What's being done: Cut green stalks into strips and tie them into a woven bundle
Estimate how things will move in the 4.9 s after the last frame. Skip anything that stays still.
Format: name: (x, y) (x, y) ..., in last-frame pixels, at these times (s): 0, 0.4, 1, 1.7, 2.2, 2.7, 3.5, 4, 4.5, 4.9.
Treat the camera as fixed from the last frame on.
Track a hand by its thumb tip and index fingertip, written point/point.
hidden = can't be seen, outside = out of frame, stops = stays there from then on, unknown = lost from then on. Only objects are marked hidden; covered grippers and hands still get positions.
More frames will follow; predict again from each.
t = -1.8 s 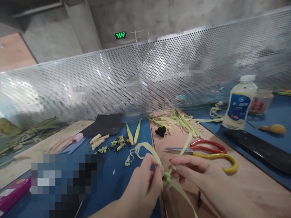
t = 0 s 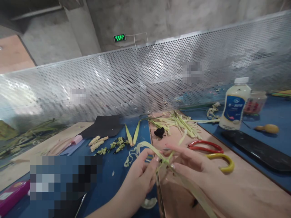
knotted bundle of green leaf strips: (165, 162) (164, 167) (163, 171) (162, 170) (162, 165) (157, 157) (174, 183) (177, 191) stops
left hand: (158, 156)/(160, 160) (167, 171)/(167, 170) (168, 172)/(177, 179) (169, 169)/(180, 181) (168, 171)/(169, 162) (160, 161)/(157, 158) (179, 194)/(179, 189) (188, 203)/(186, 195) (186, 204)/(188, 196) (180, 196)/(188, 195)
right hand: (172, 162)/(166, 147) (169, 174)/(162, 148) (169, 184)/(163, 150) (170, 189)/(161, 151) (172, 180)/(164, 148) (176, 164)/(167, 157) (173, 168)/(173, 177) unknown

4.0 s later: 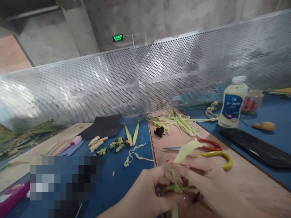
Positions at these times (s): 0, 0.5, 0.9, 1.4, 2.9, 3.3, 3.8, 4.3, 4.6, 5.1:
knotted bundle of green leaf strips: (177, 188) (179, 189) (177, 188) (172, 178) (165, 167) (166, 165) (166, 165) (165, 165) (163, 163) (162, 165)
left hand: (188, 200)/(186, 192) (186, 201)/(188, 193) (180, 193)/(188, 193) (175, 184)/(186, 189) (162, 165)/(161, 177) (168, 175)/(163, 178) (170, 178)/(164, 176) (170, 176)/(161, 173) (168, 170)/(159, 169) (169, 175)/(160, 172)

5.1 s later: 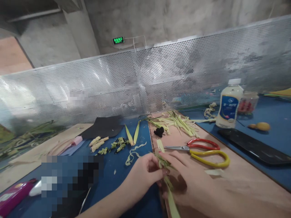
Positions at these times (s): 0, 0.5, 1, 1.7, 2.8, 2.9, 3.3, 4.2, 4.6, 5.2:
knotted bundle of green leaf strips: (163, 163) (164, 161) (164, 165) (158, 155) (168, 172) (169, 173) (169, 173) (162, 163) (164, 164) (156, 162)
left hand: (169, 173)/(161, 170) (167, 166)/(160, 162) (172, 178)/(165, 164) (158, 159)/(155, 153) (166, 181)/(168, 173) (166, 181)/(168, 173) (169, 183)/(169, 173) (164, 165)/(160, 160) (167, 170)/(160, 159) (160, 167)/(158, 160)
right hand: (171, 187)/(158, 157) (169, 163)/(165, 154) (171, 164)/(167, 154) (170, 152)/(171, 143) (170, 156)/(172, 162) (171, 157)/(172, 162) (172, 158)/(173, 164) (172, 167)/(168, 166) (168, 168)/(174, 183) (173, 165)/(164, 169)

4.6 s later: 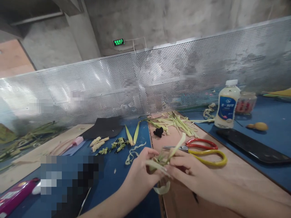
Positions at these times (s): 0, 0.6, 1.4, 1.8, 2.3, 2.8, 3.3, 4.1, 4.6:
knotted bundle of green leaf strips: (162, 162) (155, 161) (159, 166) (159, 167) (158, 167) (158, 166) (158, 167) (159, 170) (159, 170)
left hand: (165, 168)/(159, 158) (159, 166)/(157, 159) (160, 174)/(161, 164) (161, 173)/(162, 165) (159, 173)/(161, 165) (158, 172)/(161, 164) (162, 173)/(164, 166) (162, 179)/(168, 168) (161, 180)/(171, 168)
right hand: (166, 166)/(172, 181) (171, 164)/(162, 168) (165, 175)/(181, 190) (170, 168)/(183, 176) (172, 171)/(161, 169) (171, 170)/(161, 174) (168, 173)/(166, 175) (164, 185)/(158, 172) (170, 179)/(162, 176)

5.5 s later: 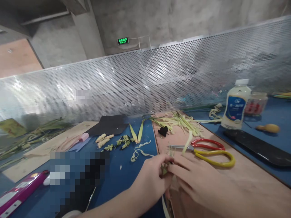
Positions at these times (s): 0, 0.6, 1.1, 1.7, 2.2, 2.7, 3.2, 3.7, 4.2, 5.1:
knotted bundle of green leaf strips: (166, 167) (167, 168) (168, 169) (172, 165) (172, 167) (173, 168) (169, 172) (168, 170) (164, 160) (161, 154)
left hand: (169, 175)/(179, 165) (169, 177)/(182, 166) (172, 178)/(180, 169) (173, 164)/(174, 159) (174, 161)/(173, 164) (175, 161)/(172, 165) (174, 162)/(170, 167) (171, 158)/(169, 165) (167, 157)/(162, 155) (161, 149)/(158, 150)
right hand: (175, 175)/(170, 168) (173, 177)/(169, 164) (176, 168)/(177, 174) (178, 171)/(174, 159) (175, 171)/(171, 160) (181, 170)/(181, 177) (175, 171)/(175, 170) (178, 168)/(172, 169) (186, 151)/(180, 142) (175, 166)/(167, 142)

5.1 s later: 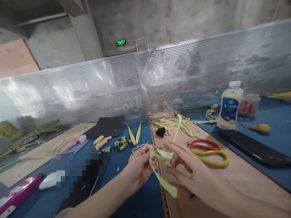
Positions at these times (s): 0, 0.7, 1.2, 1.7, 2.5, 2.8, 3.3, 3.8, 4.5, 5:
knotted bundle of green leaf strips: (158, 155) (153, 152) (152, 152) (151, 154) (159, 151) (164, 158) (162, 155) (161, 151) (159, 156) (160, 157)
left hand: (158, 150)/(154, 152) (139, 137)/(134, 141) (129, 134)/(125, 138) (129, 135)/(128, 135) (159, 154)/(157, 148) (164, 164)/(163, 154) (161, 163)/(161, 145) (161, 160)/(158, 141) (167, 162)/(162, 144) (165, 164)/(165, 147)
right hand: (171, 167)/(164, 143) (173, 170)/(168, 138) (175, 169)/(171, 136) (176, 174)/(169, 138) (172, 162)/(169, 135) (171, 168)/(161, 147) (174, 171)/(168, 139) (176, 164)/(172, 137) (170, 157)/(167, 160) (171, 156)/(167, 154)

